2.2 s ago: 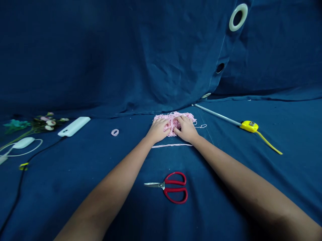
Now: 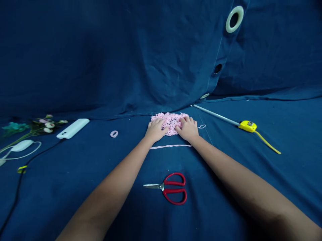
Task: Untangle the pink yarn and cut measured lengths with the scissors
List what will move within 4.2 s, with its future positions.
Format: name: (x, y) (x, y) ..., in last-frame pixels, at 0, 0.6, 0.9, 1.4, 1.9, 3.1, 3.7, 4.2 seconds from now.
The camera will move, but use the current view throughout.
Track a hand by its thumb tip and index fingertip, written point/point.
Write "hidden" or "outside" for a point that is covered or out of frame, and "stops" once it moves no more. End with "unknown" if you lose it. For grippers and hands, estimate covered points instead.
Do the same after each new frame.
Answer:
left hand: (167, 126)/(166, 119) (167, 127)/(168, 125) (167, 125)/(167, 121) (169, 130)/(169, 123) (166, 127)/(167, 128) (164, 125)/(165, 128) (167, 125)/(167, 126) (167, 128)/(165, 123)
right hand: (177, 125)/(179, 120) (176, 126)/(176, 122) (174, 128)/(176, 115) (173, 130)/(171, 124) (176, 125)/(174, 124) (172, 128)/(172, 124) (178, 125)/(181, 120) (178, 125)/(179, 122)

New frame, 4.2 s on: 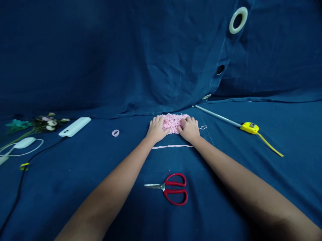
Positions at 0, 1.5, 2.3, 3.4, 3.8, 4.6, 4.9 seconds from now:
right hand: (179, 126)/(180, 123) (177, 126)/(178, 119) (175, 128)/(175, 122) (173, 131)/(173, 124) (176, 128)/(178, 126) (176, 127)/(177, 125) (175, 129)/(174, 126)

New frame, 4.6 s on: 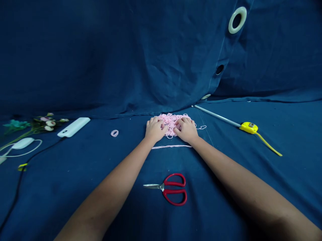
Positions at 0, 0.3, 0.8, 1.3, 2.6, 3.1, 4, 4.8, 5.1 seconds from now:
left hand: (166, 127)/(164, 128) (167, 128)/(169, 127) (167, 127)/(169, 127) (166, 127)/(167, 123) (169, 130)/(169, 125) (169, 130)/(168, 122) (169, 130)/(169, 123) (163, 123)/(163, 123) (164, 127)/(166, 129)

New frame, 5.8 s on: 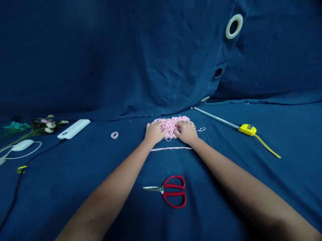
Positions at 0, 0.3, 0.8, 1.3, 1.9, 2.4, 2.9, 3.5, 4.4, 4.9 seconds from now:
left hand: (166, 129)/(164, 129) (166, 129)/(165, 128) (168, 130)/(168, 128) (168, 130)/(167, 126) (167, 130)/(166, 128) (169, 133)/(167, 131) (169, 133)/(170, 133) (169, 132)/(169, 123) (169, 131)/(169, 129) (168, 130)/(168, 127)
right hand: (176, 129)/(177, 129) (175, 129)/(177, 128) (175, 129)/(176, 127) (173, 131)/(174, 127) (177, 128)/(175, 126) (172, 133)/(172, 131) (171, 133)/(172, 131) (173, 131)/(172, 127) stops

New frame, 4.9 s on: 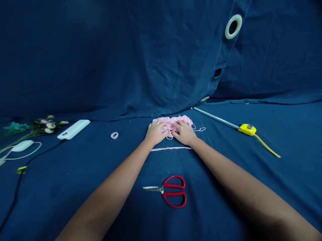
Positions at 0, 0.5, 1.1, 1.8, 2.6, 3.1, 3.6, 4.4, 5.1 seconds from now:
left hand: (168, 130)/(168, 127) (170, 131)/(169, 125) (169, 131)/(169, 124) (170, 132)/(171, 124) (170, 132)/(170, 124) (170, 133)/(173, 127) (170, 132)/(172, 123) (170, 131)/(174, 125) (169, 132)/(172, 122)
right hand: (172, 132)/(171, 127) (174, 130)/(175, 125) (175, 128)/(175, 126) (173, 131)/(172, 128) (172, 132)/(172, 129) (174, 131)/(174, 128) (174, 131)/(172, 126) (175, 129)/(173, 124) (179, 126)/(176, 121)

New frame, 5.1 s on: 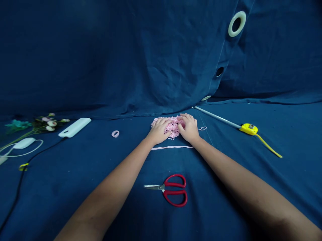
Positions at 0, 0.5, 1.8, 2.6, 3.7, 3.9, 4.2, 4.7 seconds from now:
left hand: (170, 131)/(173, 121) (171, 132)/(174, 123) (171, 130)/(172, 116) (166, 126)/(162, 112) (166, 125)/(165, 118) (158, 121)/(159, 121) (168, 129)/(169, 125) (164, 125)/(165, 121)
right hand: (179, 124)/(177, 120) (175, 128)/(173, 125) (177, 125)/(174, 124) (183, 123)/(187, 111) (178, 125)/(176, 119) (175, 129)/(174, 124) (177, 127)/(176, 124) (177, 126)/(176, 122)

